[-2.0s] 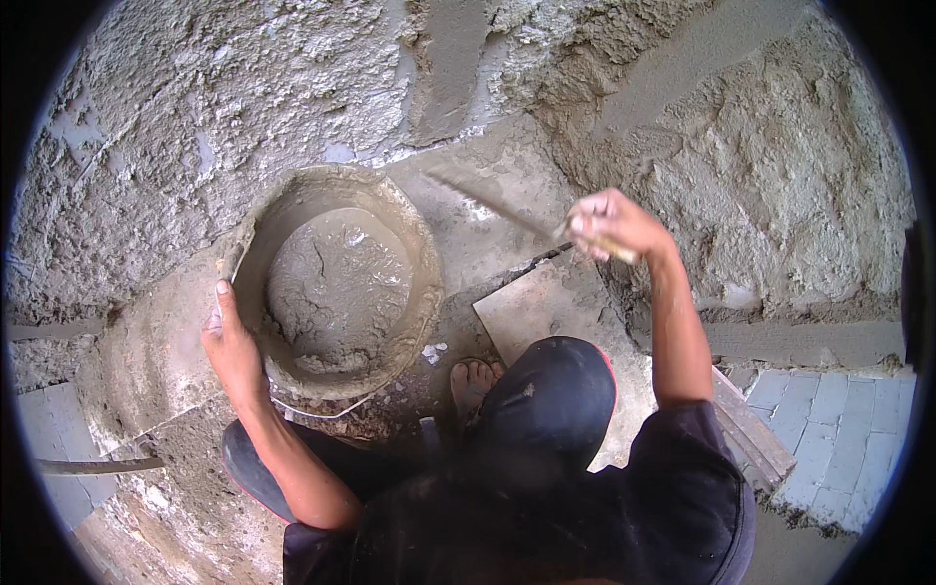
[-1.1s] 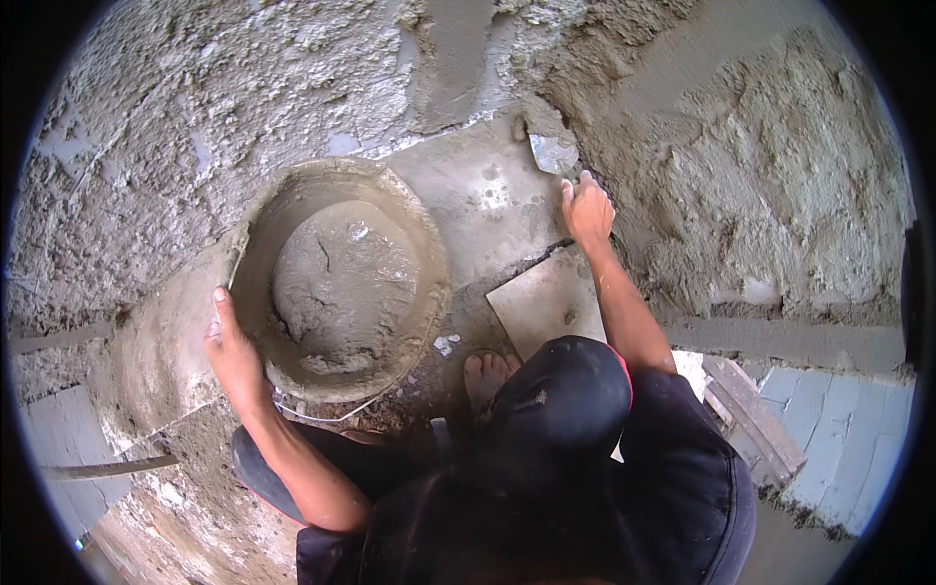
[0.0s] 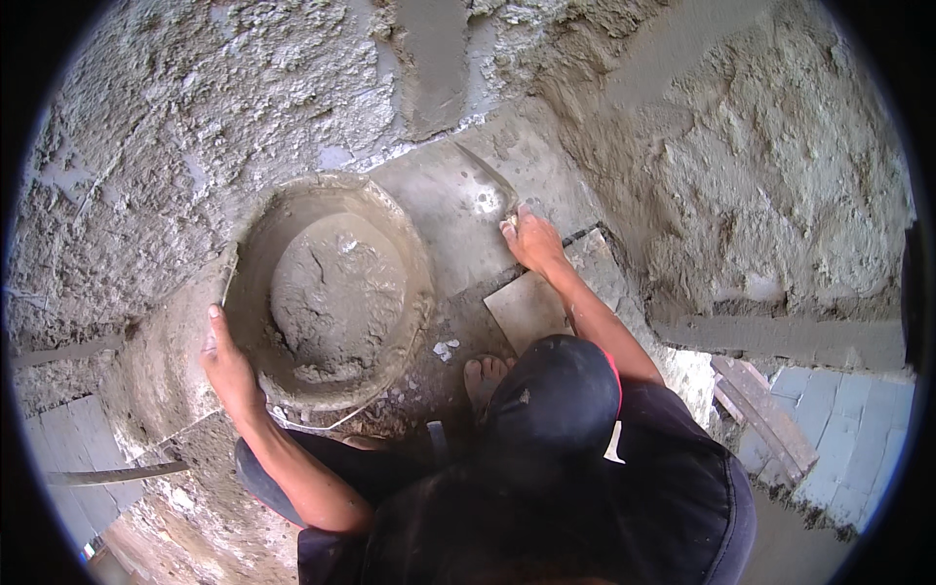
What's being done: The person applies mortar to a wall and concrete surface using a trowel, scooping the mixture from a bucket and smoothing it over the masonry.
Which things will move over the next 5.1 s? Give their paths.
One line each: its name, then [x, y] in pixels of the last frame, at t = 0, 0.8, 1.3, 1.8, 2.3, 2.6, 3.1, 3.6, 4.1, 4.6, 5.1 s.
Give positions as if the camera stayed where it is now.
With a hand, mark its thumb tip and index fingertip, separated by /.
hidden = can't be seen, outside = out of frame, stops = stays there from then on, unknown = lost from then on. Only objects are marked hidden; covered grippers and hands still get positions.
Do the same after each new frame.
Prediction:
pointed steel trowel with wooden handle: [494, 193] [596, 147] [571, 115] [597, 130] [583, 143] [434, 224] [385, 191] [372, 198] [433, 285] [396, 323] [375, 282]
mortar-caked bucket with wire handle: [332, 290] [332, 291] [335, 288] [330, 288] [342, 290] [359, 296] [369, 295] [340, 306] [308, 332] [327, 306] [344, 296]
left hand: [214, 309]/[242, 322] [221, 305]/[245, 314] [219, 301]/[246, 313] [221, 299]/[245, 301] [236, 294]/[260, 314] [279, 283]/[296, 300] [285, 275]/[292, 283] [270, 286]/[283, 293] [286, 282]/[304, 310] [262, 274]/[283, 291] [268, 276]/[284, 291]
right hand: [510, 224]/[524, 220] [599, 184]/[616, 182] [588, 163]/[598, 162] [606, 173]/[618, 170] [580, 198]/[587, 195] [500, 249]/[503, 223] [427, 220]/[439, 204] [428, 222]/[438, 196] [453, 313]/[472, 297] [411, 311]/[439, 336] [405, 292]/[413, 269]

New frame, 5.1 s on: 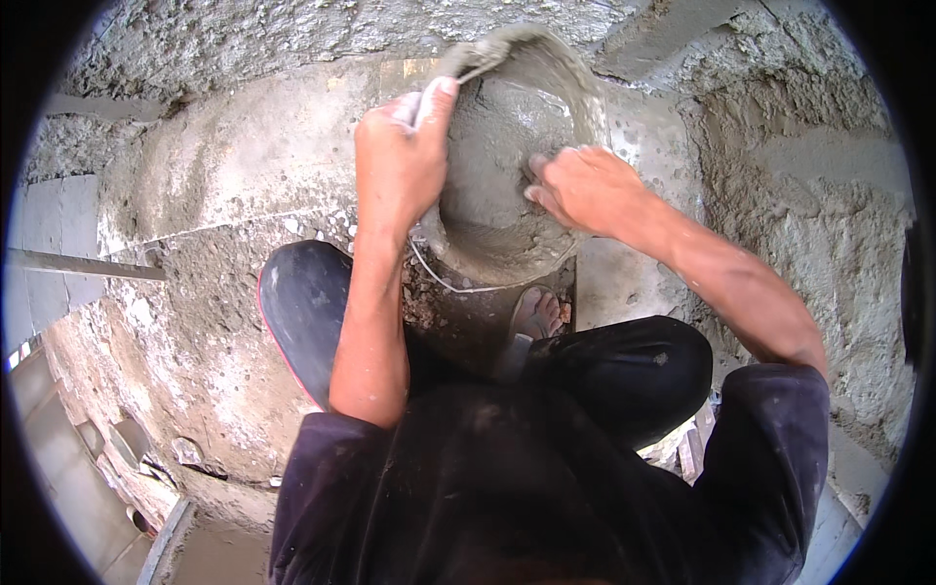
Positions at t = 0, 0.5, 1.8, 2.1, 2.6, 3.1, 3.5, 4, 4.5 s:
pointed steel trowel with wooden handle: [519, 164] [566, 123] [517, 203] [582, 118] [572, 98] [538, 205] [598, 159] [887, 171] [863, 164]
mortar-caked bucket with wire handle: [512, 155] [519, 161] [506, 152] [506, 156] [521, 158] [507, 151] [511, 148] [493, 143] [497, 145]
left hand: [448, 88]/[435, 117] [463, 96]/[452, 121] [427, 85]/[425, 116] [422, 86]/[419, 124] [457, 85]/[446, 123] [432, 78]/[428, 116] [388, 83]/[397, 123] [379, 80]/[391, 107] [384, 82]/[385, 126]
right hand: [549, 188]/[560, 173] [598, 158]/[614, 144] [559, 223]/[568, 201] [648, 176]/[656, 154] [639, 137]/[648, 112] [592, 249]/[606, 233] [666, 223]/[680, 201] [889, 209]/[877, 215] [866, 196]/[857, 215]

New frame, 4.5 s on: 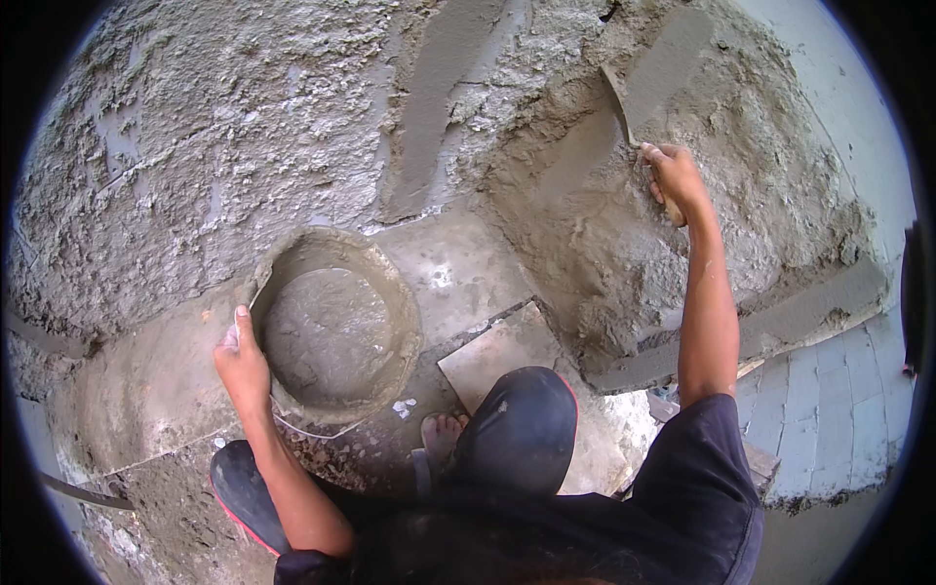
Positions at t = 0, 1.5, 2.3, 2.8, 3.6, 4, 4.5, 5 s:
pointed steel trowel with wooden handle: [626, 124] [379, 268] [400, 318] [637, 116] [560, 118] [638, 85] [568, 168] [548, 190]
mortar-caked bucket with wire handle: [333, 325] [361, 328] [358, 323] [360, 320] [340, 323] stops
left hand: [241, 308]/[255, 341] [293, 296]/[295, 323] [270, 297]/[280, 327] [264, 298]/[276, 328] [254, 299]/[266, 333] stops
right hand: [643, 145]/[647, 167] [429, 280]/[424, 272] [450, 328]/[460, 304] [651, 140]/[646, 153] [588, 120]/[603, 129] [659, 99]/[672, 123] [622, 202]/[621, 208] [575, 204]/[585, 209]

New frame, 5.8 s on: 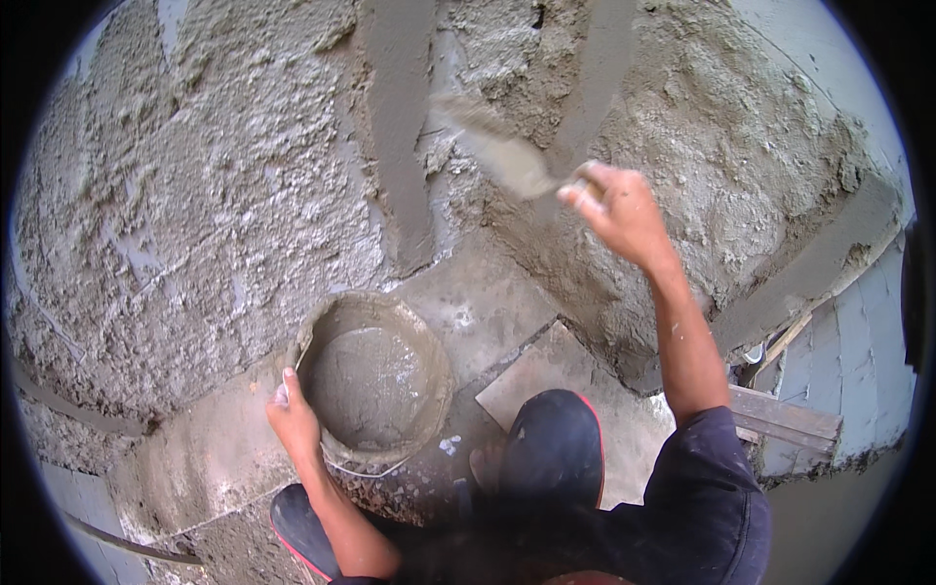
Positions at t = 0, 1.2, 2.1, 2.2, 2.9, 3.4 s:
pointed steel trowel with wooden handle: [519, 165] [402, 352] [429, 351] [422, 352] [491, 212] [419, 308]
mortar-caked bucket with wire handle: [373, 377] [391, 383] [391, 367] [386, 372] [378, 381] [400, 376]
left hand: [287, 369]/[304, 396] [323, 363]/[334, 390] [307, 357]/[324, 385] [305, 359]/[321, 385] [286, 378]/[302, 395] [338, 358]/[344, 376]
right hand: [569, 193]/[582, 186] [448, 339]/[445, 332] [482, 349]/[491, 330] [479, 347]/[487, 327] [500, 228]/[500, 228] [474, 305]/[473, 291]

